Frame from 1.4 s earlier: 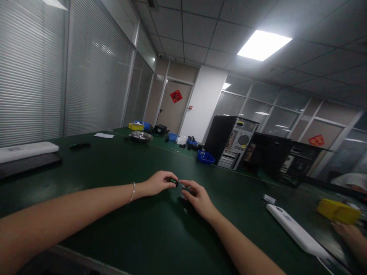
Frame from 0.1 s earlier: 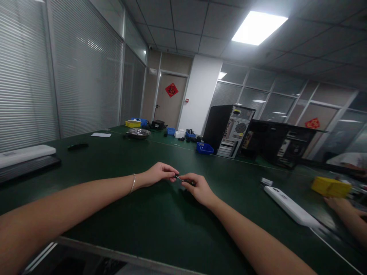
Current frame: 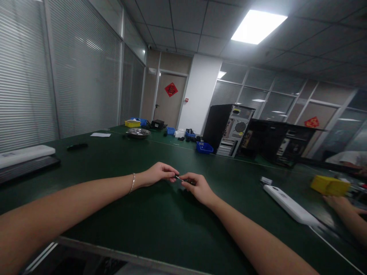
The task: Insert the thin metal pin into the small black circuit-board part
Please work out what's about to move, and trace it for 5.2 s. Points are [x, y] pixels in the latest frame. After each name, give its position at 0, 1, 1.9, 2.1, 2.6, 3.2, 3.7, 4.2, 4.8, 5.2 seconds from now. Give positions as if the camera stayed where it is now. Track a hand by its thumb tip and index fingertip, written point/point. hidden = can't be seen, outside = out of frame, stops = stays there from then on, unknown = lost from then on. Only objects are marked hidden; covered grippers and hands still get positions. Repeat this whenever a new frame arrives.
small black plastic casing: [175, 176] [175, 167] [176, 177] [177, 176] [173, 180] [176, 180] [176, 179] [175, 172] stops
left hand: [176, 176]/[179, 174] [175, 171]/[177, 166] [175, 180]/[181, 174] [176, 179]/[181, 174] [178, 178]/[176, 184] [177, 186]/[182, 179] [177, 185]/[184, 180] [177, 174]/[181, 169] [177, 173]/[177, 168] [176, 173]/[176, 170]
right hand: [182, 183]/[178, 179] [182, 180]/[180, 177] [183, 185]/[179, 182] [182, 184]/[180, 182] [185, 178]/[183, 176] [186, 176]/[183, 174] [186, 177]/[184, 171] [183, 180]/[180, 175] [182, 179]/[179, 174] [181, 181]/[177, 177]

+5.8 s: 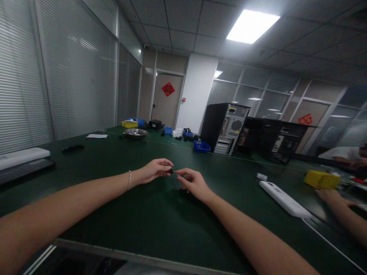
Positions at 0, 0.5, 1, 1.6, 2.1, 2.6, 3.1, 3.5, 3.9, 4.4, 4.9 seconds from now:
small black plastic casing: [170, 170] [172, 179] [172, 181] [169, 183] [170, 178] [169, 178] [170, 174] [174, 179] stops
tiny green circuit board: hidden hidden hidden hidden hidden [182, 189] [181, 187] [179, 178] [180, 174] [177, 175] hidden
left hand: [171, 169]/[173, 166] [178, 183]/[178, 182] [178, 180]/[179, 181] [168, 193]/[176, 183] [167, 187]/[177, 177] [166, 185]/[177, 175] [168, 181]/[178, 171] [173, 184]/[181, 175] [175, 173]/[176, 179] [176, 172]/[179, 178] [176, 174]/[180, 179]
right hand: [178, 179]/[175, 174] [181, 178]/[178, 173] [182, 176]/[180, 171] [179, 189]/[179, 185] [184, 182]/[182, 184] [184, 185]/[183, 183] [182, 187]/[180, 182] [180, 182]/[177, 175] [181, 178]/[179, 172] [178, 180]/[176, 173] [179, 181]/[175, 175]

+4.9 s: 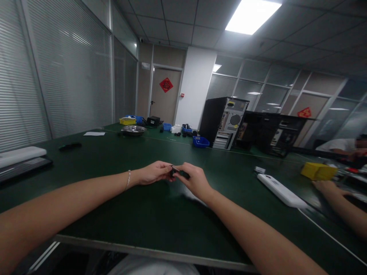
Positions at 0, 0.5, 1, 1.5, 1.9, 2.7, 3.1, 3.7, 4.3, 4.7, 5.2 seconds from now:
small black plastic casing: [172, 172] [172, 170] [147, 145] [114, 138] [152, 152] [170, 166] [171, 168] [173, 172] [171, 170] [172, 172] [168, 161]
left hand: [173, 169]/[178, 173] [175, 172]/[179, 174] [147, 145]/[150, 143] [115, 136]/[119, 134] [153, 149]/[157, 150] [170, 165]/[173, 165] [171, 169]/[175, 166] [170, 172]/[175, 170] [171, 170]/[174, 168] [171, 171]/[173, 169] [170, 167]/[170, 162]
right hand: [176, 176]/[172, 170] [176, 175]/[174, 169] [180, 171]/[178, 166] [178, 175]/[174, 173] [178, 175]/[176, 170] [180, 173]/[175, 168] [179, 174]/[176, 173] [179, 176]/[176, 178] [178, 176]/[176, 178] [177, 177]/[175, 181] [179, 172]/[176, 176]

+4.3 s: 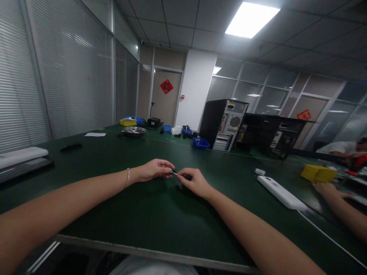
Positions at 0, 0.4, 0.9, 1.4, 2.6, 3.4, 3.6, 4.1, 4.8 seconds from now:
small black plastic casing: [171, 171] [173, 173] [168, 162] [172, 168] [173, 170] [173, 172] [173, 172] [167, 171] [166, 175]
left hand: [172, 171]/[175, 169] [171, 172]/[174, 170] [170, 168]/[171, 163] [172, 170]/[177, 166] [172, 172]/[174, 169] [172, 173]/[175, 169] [171, 173]/[175, 169] [168, 171]/[170, 172] [171, 179]/[171, 179]

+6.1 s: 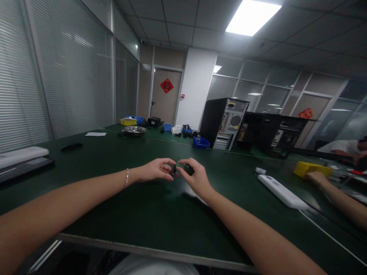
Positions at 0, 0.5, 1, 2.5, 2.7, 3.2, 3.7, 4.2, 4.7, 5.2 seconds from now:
small black-handled screwdriver with thin metal tip: [187, 168] [185, 170] [185, 171] [183, 175] [182, 175] [188, 168] [185, 174] stops
small black plastic casing: [173, 170] [173, 169] [173, 168] [117, 141] [110, 139] [169, 163] [171, 169] stops
left hand: [172, 181]/[178, 167] [174, 178]/[179, 166] [175, 177]/[178, 165] [119, 141]/[120, 138] [113, 139]/[115, 136] [172, 166]/[174, 164] [171, 173]/[175, 167] [172, 171]/[176, 168] [171, 172]/[175, 169] [172, 169]/[174, 164]
right hand: [180, 169]/[178, 164] [178, 172]/[176, 167] [179, 171]/[176, 167] [178, 176]/[175, 173] [177, 177]/[174, 174] [184, 169]/[181, 164] [179, 174]/[174, 171] [179, 174]/[176, 174] stops

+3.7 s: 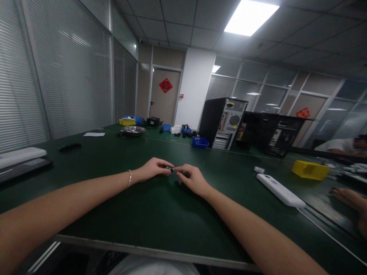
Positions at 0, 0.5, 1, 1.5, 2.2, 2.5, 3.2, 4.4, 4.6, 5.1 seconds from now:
left hand: [170, 173]/[175, 167] [172, 171]/[176, 167] [171, 171]/[175, 169] [171, 169]/[174, 164] [170, 166]/[173, 162] [172, 170]/[175, 165] [173, 170]/[176, 166] [172, 176]/[175, 175] [171, 178]/[176, 177] [169, 177]/[176, 174]

